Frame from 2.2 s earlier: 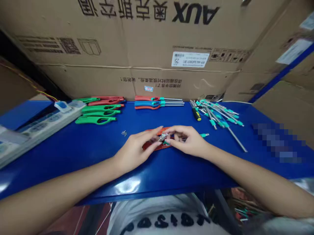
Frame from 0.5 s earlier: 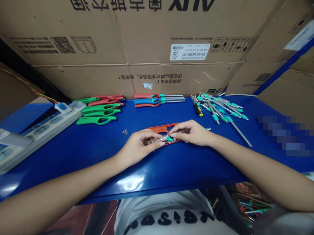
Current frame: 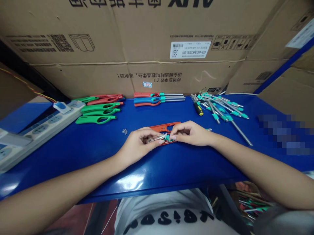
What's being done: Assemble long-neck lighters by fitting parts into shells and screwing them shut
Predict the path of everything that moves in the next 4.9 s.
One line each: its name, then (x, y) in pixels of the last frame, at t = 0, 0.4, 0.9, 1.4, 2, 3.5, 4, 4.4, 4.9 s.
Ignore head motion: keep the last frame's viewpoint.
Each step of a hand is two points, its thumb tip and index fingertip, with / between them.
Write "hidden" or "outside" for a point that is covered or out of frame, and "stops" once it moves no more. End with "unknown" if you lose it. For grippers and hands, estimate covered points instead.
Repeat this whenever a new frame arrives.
right hand: (171, 139)/(170, 140) (170, 139)/(168, 139) (170, 134)/(172, 135) (170, 134)/(170, 135) (168, 134)/(169, 135) stops

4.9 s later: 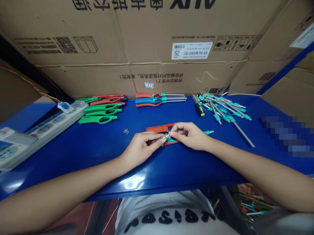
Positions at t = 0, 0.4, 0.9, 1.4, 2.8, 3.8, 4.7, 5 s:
left hand: (165, 141)/(168, 139) (166, 141)/(169, 139) (166, 141)/(166, 137) (166, 140)/(167, 135) (160, 145)/(163, 144) (160, 145)/(163, 143) (159, 146)/(160, 144) (162, 149)/(167, 142)
right hand: (168, 135)/(172, 137) (167, 136)/(172, 138) (168, 133)/(173, 135) (168, 133)/(171, 136) (172, 126)/(172, 129) (174, 145)/(164, 143) (176, 140)/(171, 139) (178, 142)/(176, 140)

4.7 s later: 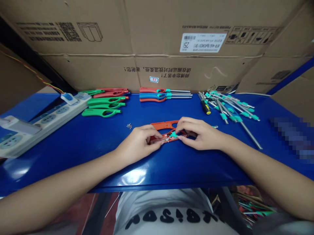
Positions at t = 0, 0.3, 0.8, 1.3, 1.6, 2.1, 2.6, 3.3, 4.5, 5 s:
left hand: (163, 142)/(164, 140) (166, 146)/(171, 138) (162, 146)/(175, 141) stops
right hand: (181, 138)/(175, 136) (182, 139)/(180, 137) (182, 137)/(179, 137) (183, 135)/(180, 138) (186, 137)/(180, 137) (186, 138)/(182, 138) (184, 137)/(183, 138) (186, 136)/(185, 137) (180, 141)/(176, 143) (181, 142)/(176, 143)

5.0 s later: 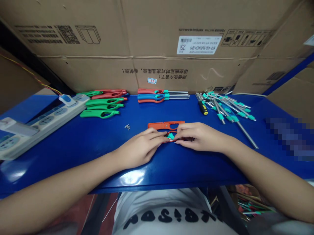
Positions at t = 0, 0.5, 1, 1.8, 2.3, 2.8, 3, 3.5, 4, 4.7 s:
orange lighter body with metal neck: (171, 138) (170, 136) (170, 136) (171, 137) (171, 137) (171, 138) (169, 139) (167, 139) (165, 136) (166, 128)
orange shell cover half: (165, 125) (165, 125) (165, 125) (165, 125) (167, 124) (166, 130) (166, 133) (165, 137) (164, 133) (165, 126)
left hand: (161, 145)/(172, 141) (160, 145)/(174, 140) (160, 145)/(175, 140) (159, 145)/(176, 140) (161, 142)/(171, 136) (158, 137)/(162, 128) (156, 141)/(159, 135) (155, 144)/(155, 139) (157, 139)/(158, 133) (156, 134)/(158, 127)
right hand: (178, 142)/(174, 143) (178, 145)/(173, 144) (179, 143)/(173, 143) (181, 136)/(180, 138) (182, 127)/(181, 127) (178, 126)/(174, 121) (176, 138)/(171, 128) (174, 141)/(169, 131) (176, 139)/(171, 131) (179, 128)/(180, 126)

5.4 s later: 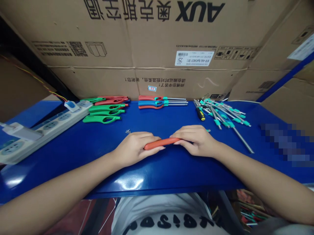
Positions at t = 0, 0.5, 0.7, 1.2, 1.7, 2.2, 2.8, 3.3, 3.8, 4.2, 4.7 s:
orange lighter body with metal neck: (162, 143) (162, 137) (162, 140) (161, 131) (163, 138) (164, 135) (160, 140) (160, 142) (166, 138) (170, 139) (172, 143)
orange shell cover half: (161, 142) (161, 136) (161, 139) (160, 131) (162, 137) (163, 134) (159, 138) (159, 140) (165, 136) (169, 137) (171, 141)
black and yellow screwdriver: (200, 113) (200, 113) (200, 113) (200, 113) (200, 113) (200, 113) (200, 113) (200, 113) (200, 113) (201, 109) (165, 122)
left hand: (163, 149)/(162, 143) (160, 143)/(162, 137) (160, 145)/(163, 137) (156, 138)/(158, 131) (160, 144)/(163, 136) (158, 141)/(161, 133) (157, 144)/(159, 143) (159, 146)/(161, 142) (157, 143)/(160, 134) (157, 143)/(164, 137) (159, 151)/(170, 144)
right hand: (176, 143)/(170, 142) (180, 136)/(175, 134) (177, 139)/(173, 137) (190, 124)/(187, 119) (177, 141)/(171, 130) (182, 136)/(177, 131) (177, 140)/(174, 138) (176, 141)/(174, 140) (183, 123)/(189, 121) (200, 112)/(200, 106) (170, 121)/(169, 120)

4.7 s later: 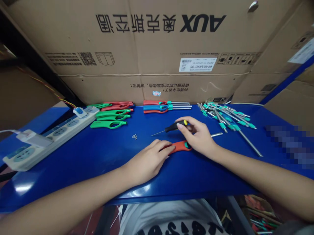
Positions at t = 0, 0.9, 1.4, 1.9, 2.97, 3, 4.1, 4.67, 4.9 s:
black and yellow screwdriver: (173, 127) (176, 117) (190, 116) (190, 118) (191, 119) (191, 119) (192, 122) (191, 129) (187, 129)
small silver screw: hidden (148, 132) (161, 135) (165, 137) (165, 139) (165, 139) (170, 147) stops
left hand: (167, 155)/(178, 148) (172, 159)/(180, 150) (167, 141)/(165, 128) (164, 139)/(167, 138) (166, 141)/(167, 140) (166, 141)/(167, 141) (172, 149)/(171, 151) (175, 154)/(176, 144) (172, 156)/(174, 140)
right hand: (177, 125)/(175, 124) (189, 107)/(185, 110) (199, 102)/(196, 111) (201, 104)/(194, 112) (201, 103)/(194, 112) (201, 103)/(194, 112) (192, 122)/(181, 102) (178, 138)/(189, 109) (177, 137)/(186, 109)

